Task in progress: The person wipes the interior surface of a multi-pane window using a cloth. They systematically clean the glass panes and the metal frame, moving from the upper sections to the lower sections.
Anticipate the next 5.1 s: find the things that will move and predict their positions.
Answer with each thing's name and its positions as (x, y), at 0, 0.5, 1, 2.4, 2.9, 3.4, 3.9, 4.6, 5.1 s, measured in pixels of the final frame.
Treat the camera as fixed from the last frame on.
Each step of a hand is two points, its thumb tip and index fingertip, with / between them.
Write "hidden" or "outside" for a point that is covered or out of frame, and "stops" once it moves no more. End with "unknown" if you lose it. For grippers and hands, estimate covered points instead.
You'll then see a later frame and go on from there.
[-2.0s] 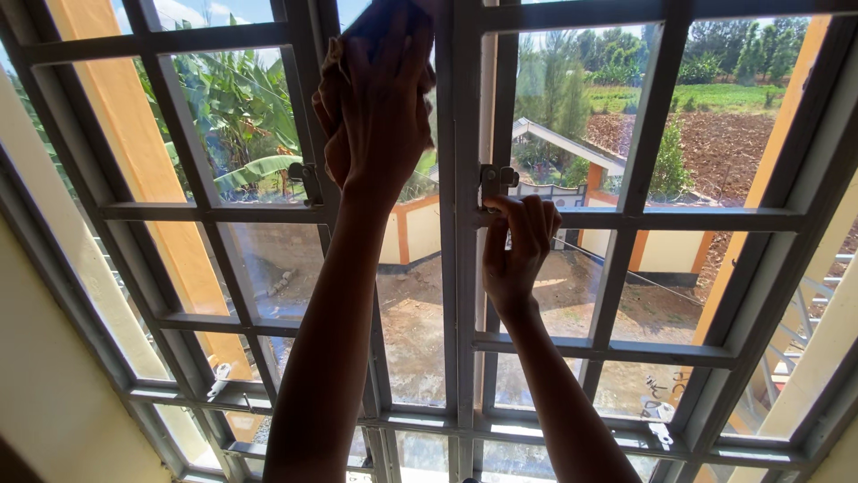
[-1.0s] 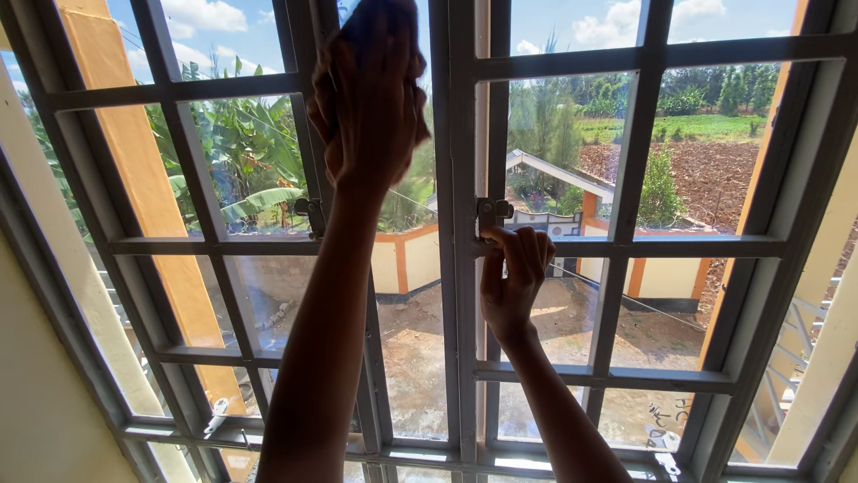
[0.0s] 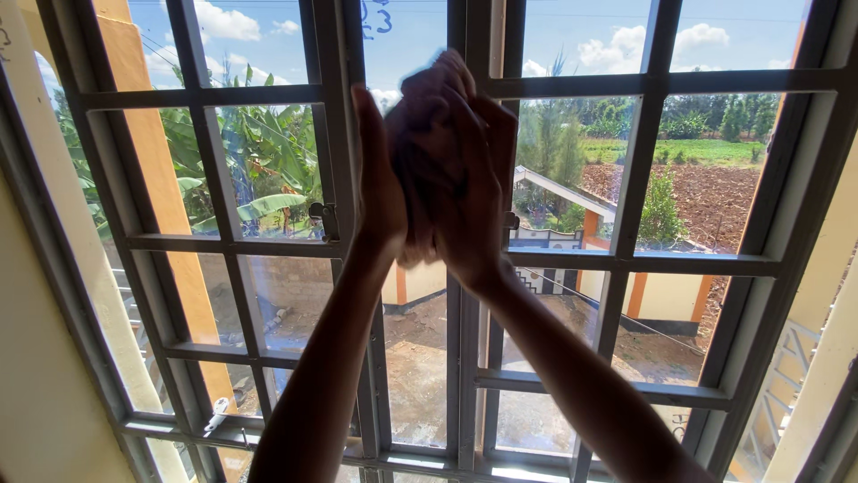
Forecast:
brown patterned cloth: (429, 154) (417, 82) (432, 48) hidden (463, 65) (469, 57) (466, 44) (453, 61) (466, 52)
left hand: (374, 108)/(426, 124) (354, 63)/(316, 67) (344, 66)/(320, 64) stops
right hand: (423, 154)/(445, 103) (377, 73)/(370, 34) (398, 20)/outside unknown

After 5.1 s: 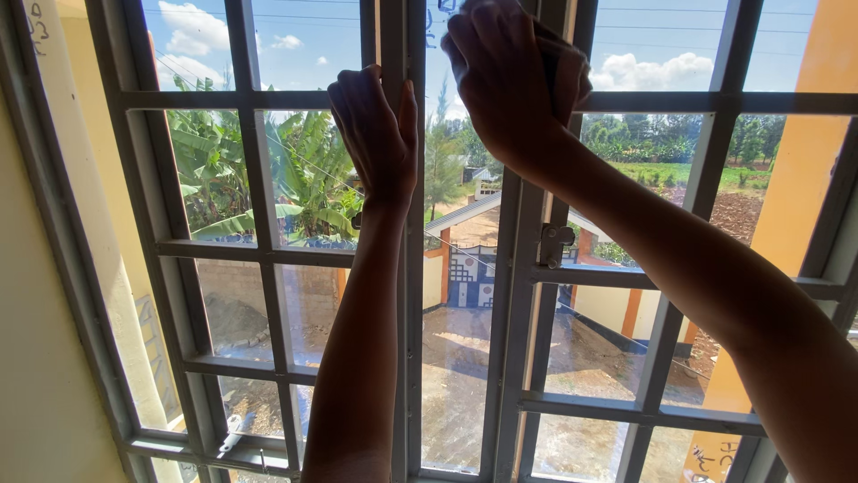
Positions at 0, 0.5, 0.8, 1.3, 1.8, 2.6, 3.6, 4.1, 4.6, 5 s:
brown patterned cloth: (536, 70) (532, 55) (526, 71) (534, 57) (540, 45) (544, 9) (529, 24) outside outside outside
right hand: (463, 54)/(461, 36) (453, 37)/(455, 21) (470, 73)/(469, 60) (481, 62)/(479, 55) (472, 34)/(484, 29) (484, 25)/(487, 23) (476, 26)/(469, 7) outside outside outside

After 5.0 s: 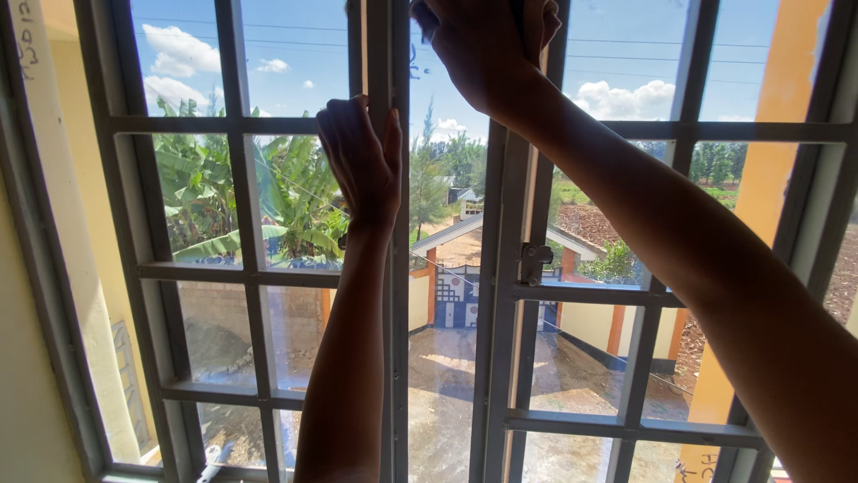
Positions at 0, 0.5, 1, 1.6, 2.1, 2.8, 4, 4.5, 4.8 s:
brown patterned cloth: (516, 27) (516, 13) (518, 10) (503, 43) (505, 57) (477, 115) (448, 135) (444, 120) (445, 123)
right hand: (424, 33)/(432, 31) (427, 21)/(435, 18) (430, 25)/(433, 22) (439, 51)/(435, 44) (436, 62)/(430, 37) (415, 54)/(422, 64) (421, 53)/(427, 48) (412, 29)/(420, 25) (424, 45)/(425, 52)

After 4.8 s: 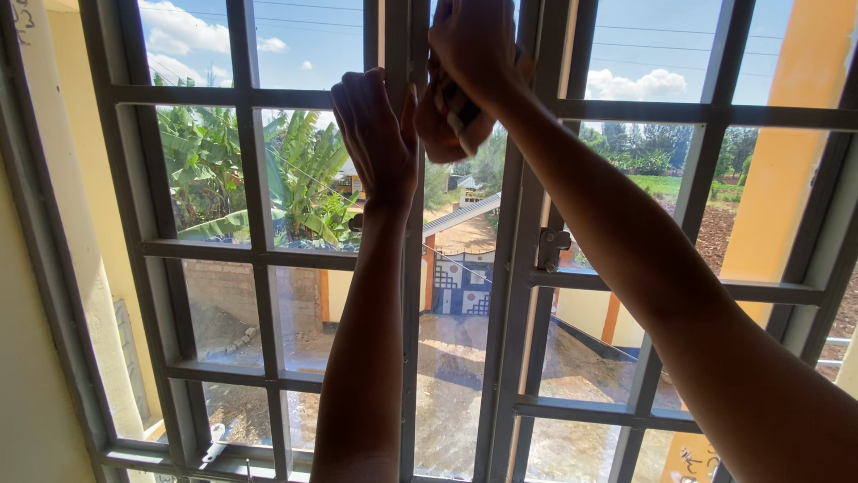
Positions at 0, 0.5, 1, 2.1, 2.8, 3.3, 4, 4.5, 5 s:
brown patterned cloth: (463, 105) (468, 124) (468, 121) hidden (502, 105) (498, 110) (509, 108) (485, 95) (461, 84)

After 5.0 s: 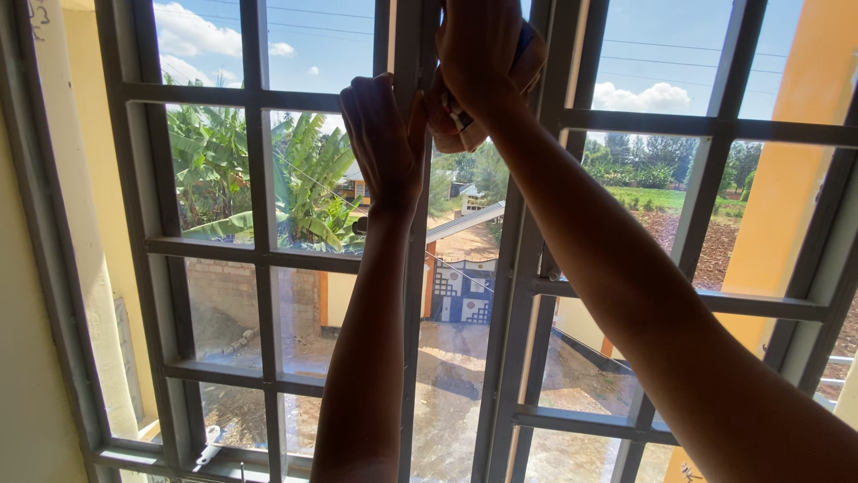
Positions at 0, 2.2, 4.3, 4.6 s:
brown patterned cloth: (469, 97) (484, 98) (520, 89) (510, 57)
right hand: (450, 8)/(452, 3) (452, 10)/(455, 7) (452, 35)/(454, 34) (458, 17)/(461, 17)

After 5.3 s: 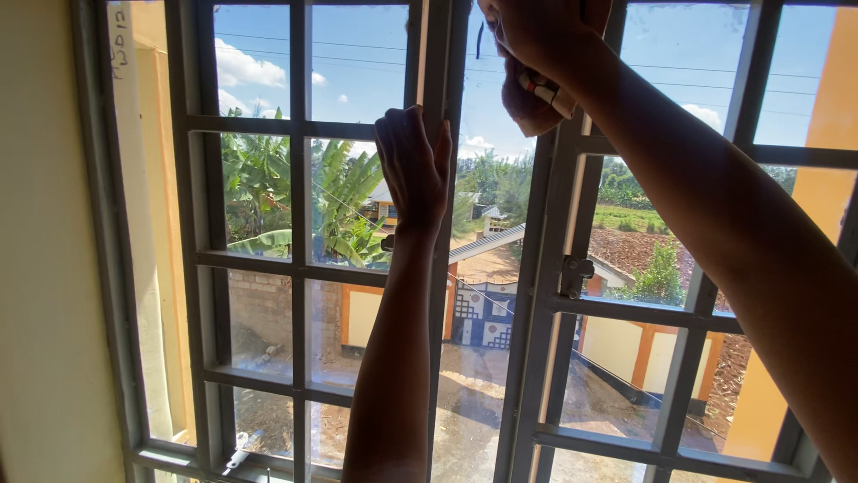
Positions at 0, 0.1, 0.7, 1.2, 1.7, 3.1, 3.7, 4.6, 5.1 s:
brown patterned cloth: (539, 83) (537, 101) (534, 111) (541, 114) (539, 113) (526, 150) (532, 153) (523, 134) (518, 123)
right hand: (483, 39)/(487, 41) (481, 46)/(484, 48) (483, 63)/(487, 66) (488, 74)/(494, 77) (483, 78)/(489, 82) (469, 80)/(478, 87) (469, 82)/(480, 89) unknown

